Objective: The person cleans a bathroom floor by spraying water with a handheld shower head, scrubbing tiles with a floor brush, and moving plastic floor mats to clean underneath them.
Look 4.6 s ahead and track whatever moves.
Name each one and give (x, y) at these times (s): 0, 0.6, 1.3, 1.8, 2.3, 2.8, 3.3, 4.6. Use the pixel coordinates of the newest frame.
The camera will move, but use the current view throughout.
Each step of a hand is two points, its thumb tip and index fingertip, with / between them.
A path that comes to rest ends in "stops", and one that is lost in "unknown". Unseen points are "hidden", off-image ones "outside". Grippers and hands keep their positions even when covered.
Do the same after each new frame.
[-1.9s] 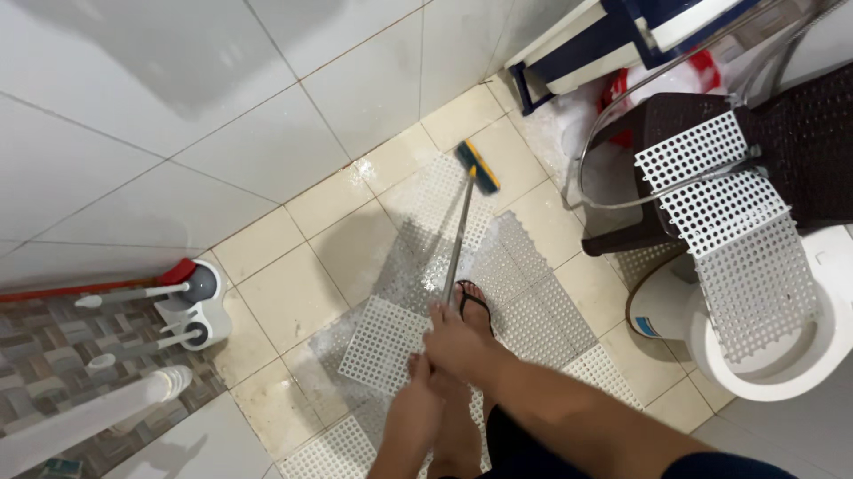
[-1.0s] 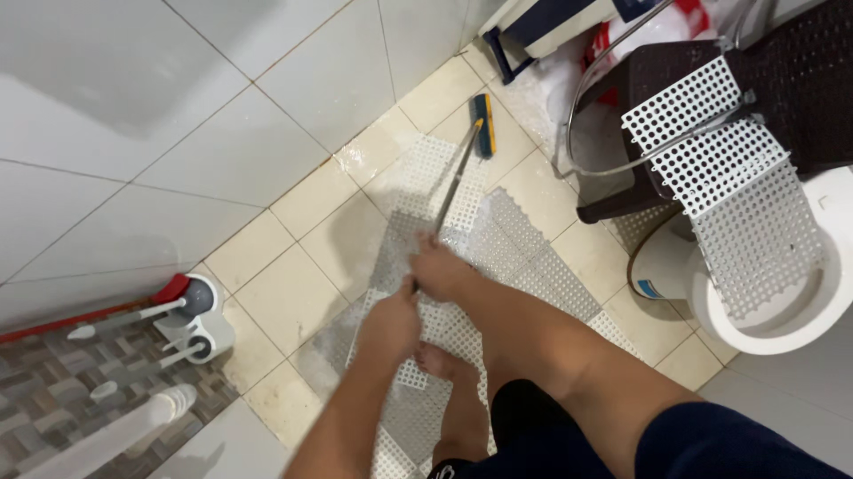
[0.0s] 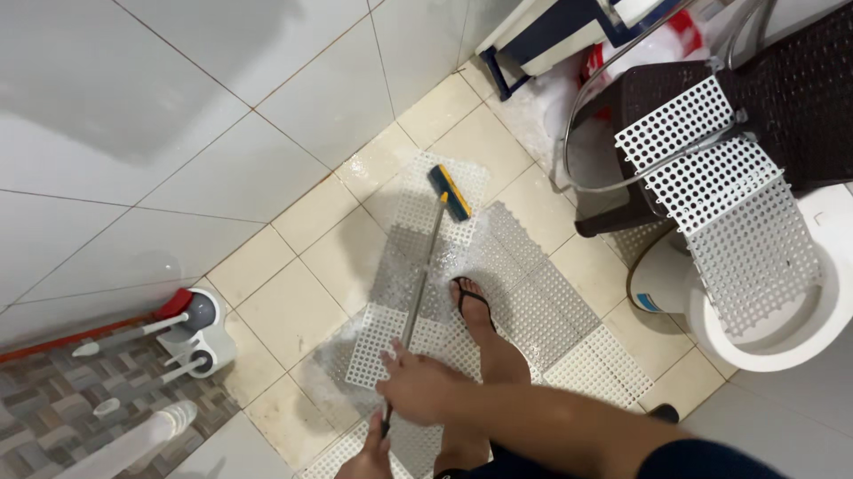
long-handled floor brush with green and yellow head: (426, 266) (404, 313) (418, 265) (405, 331) (404, 315) (402, 345) (424, 310) (480, 284)
left hand: (389, 429)/(380, 396) outside/(353, 477) (405, 395)/(395, 376) outside/(389, 455) outside/(404, 443) outside (453, 424)/(450, 405) (483, 353)/(467, 347)
right hand: (396, 400)/(383, 387) (374, 465)/(370, 453) (398, 374)/(397, 331) (382, 414)/(385, 392) (405, 395)/(410, 393) (399, 474)/(398, 451) (424, 381)/(434, 357) (520, 371)/(523, 353)

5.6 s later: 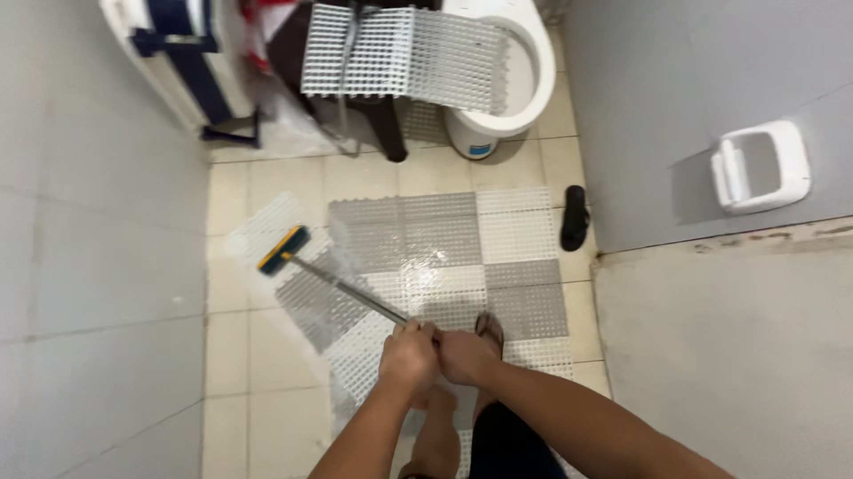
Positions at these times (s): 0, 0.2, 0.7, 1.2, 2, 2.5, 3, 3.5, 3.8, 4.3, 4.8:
long-handled floor brush with green and yellow head: (340, 285) (361, 267) (272, 249) (357, 243) (366, 256) (381, 278) (431, 276) (372, 249) (377, 256) (351, 245) (386, 277)
left hand: (431, 352)/(431, 325) (448, 340)/(443, 304) (384, 328)/(379, 308) (476, 299)/(471, 293) (463, 281)/(485, 292) (501, 266)/(483, 261) (539, 307)/(529, 295) (463, 279)/(457, 267) (471, 279)/(474, 274) (448, 278)/(443, 272) (495, 297)/(483, 297)
right hand: (433, 359)/(435, 340) (467, 320)/(465, 307) (397, 320)/(388, 306) (485, 306)/(472, 290) (485, 301)/(470, 276) (497, 268)/(485, 254) (544, 316)/(529, 299) (474, 284)/(465, 270) (480, 285)/(474, 274) (454, 278)/(448, 270) (498, 300)/(491, 290)

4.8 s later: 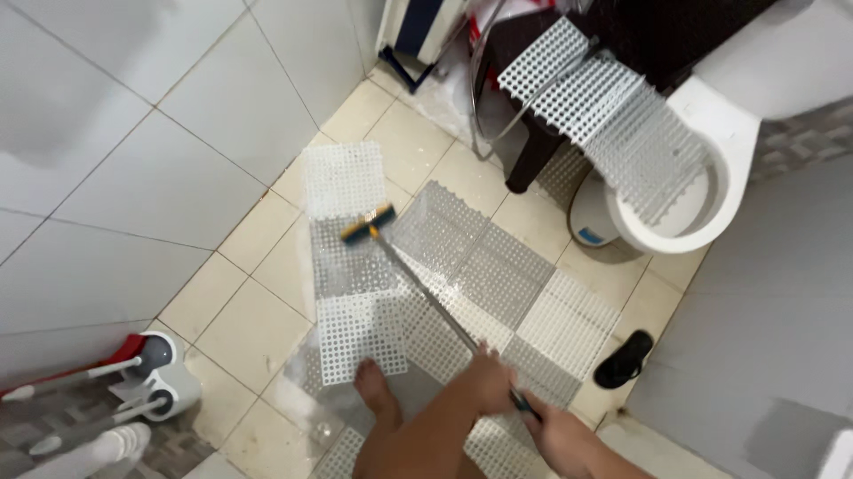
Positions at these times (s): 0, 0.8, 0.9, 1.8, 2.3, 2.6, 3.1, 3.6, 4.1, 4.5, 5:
long-handled floor brush with green and yellow head: (429, 295) (423, 259) (424, 254) (381, 181) (336, 216) (310, 214) (294, 214) (330, 214) (343, 208) (347, 212) (355, 227)
left hand: (517, 402)/(503, 390) (511, 275)/(489, 239) (518, 258)/(492, 222) (436, 128)/(424, 126) (358, 155)/(357, 161) (324, 155)/(323, 165) (293, 167)/(290, 181) (341, 171)/(336, 181) (369, 167)/(381, 181) (371, 170)/(385, 188) (360, 180)/(370, 196)
right hand: (525, 414)/(521, 394) (549, 259)/(559, 242) (552, 237)/(558, 222) (473, 49)/(445, 61) (352, 85)/(343, 81) (307, 94)/(304, 83) (239, 96)/(244, 96) (318, 102)/(310, 114) (356, 56)/(343, 92) (356, 63)/(342, 86) (363, 81)/(349, 104)

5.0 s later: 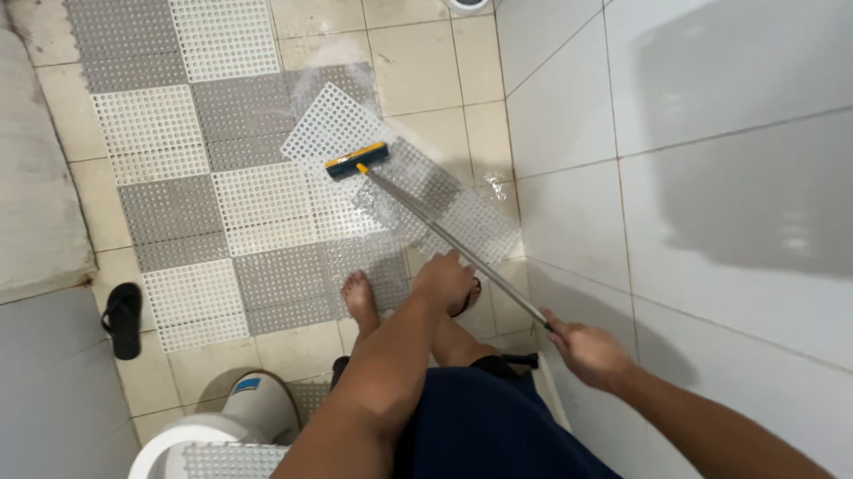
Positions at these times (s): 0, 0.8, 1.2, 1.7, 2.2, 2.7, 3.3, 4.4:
long-handled floor brush with green and yellow head: (437, 230) (441, 216) (436, 193) (410, 190) (495, 251) (429, 180) (526, 261) (499, 273)
left hand: (473, 267)/(455, 261) (537, 291)/(518, 272) (489, 235)/(462, 235) (473, 270)/(467, 260) (569, 307)/(544, 285) (470, 233)/(464, 235) (570, 297)/(546, 298) (555, 333)/(549, 336)
right hand: (551, 338)/(544, 308) (544, 309)/(542, 302) (533, 310)/(534, 300) (513, 301)/(509, 284) (626, 373)/(620, 344) (540, 275)/(535, 258) (655, 394)/(646, 361) (632, 403)/(621, 366)

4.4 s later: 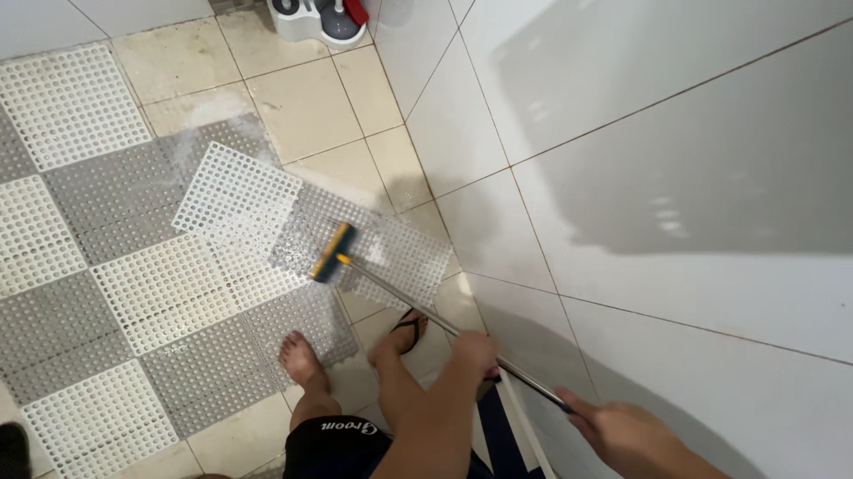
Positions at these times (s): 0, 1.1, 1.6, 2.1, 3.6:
long-handled floor brush with green and yellow head: (424, 311) (415, 309) (379, 256) (394, 271) (427, 313)
left hand: (496, 355)/(492, 360) (462, 357)/(458, 343) (442, 285)/(405, 284) (432, 314)/(431, 314) (492, 364)/(474, 352)
right hand: (570, 421)/(554, 383) (559, 425)/(544, 395) (513, 365)/(504, 339) (513, 373)/(504, 348) unknown

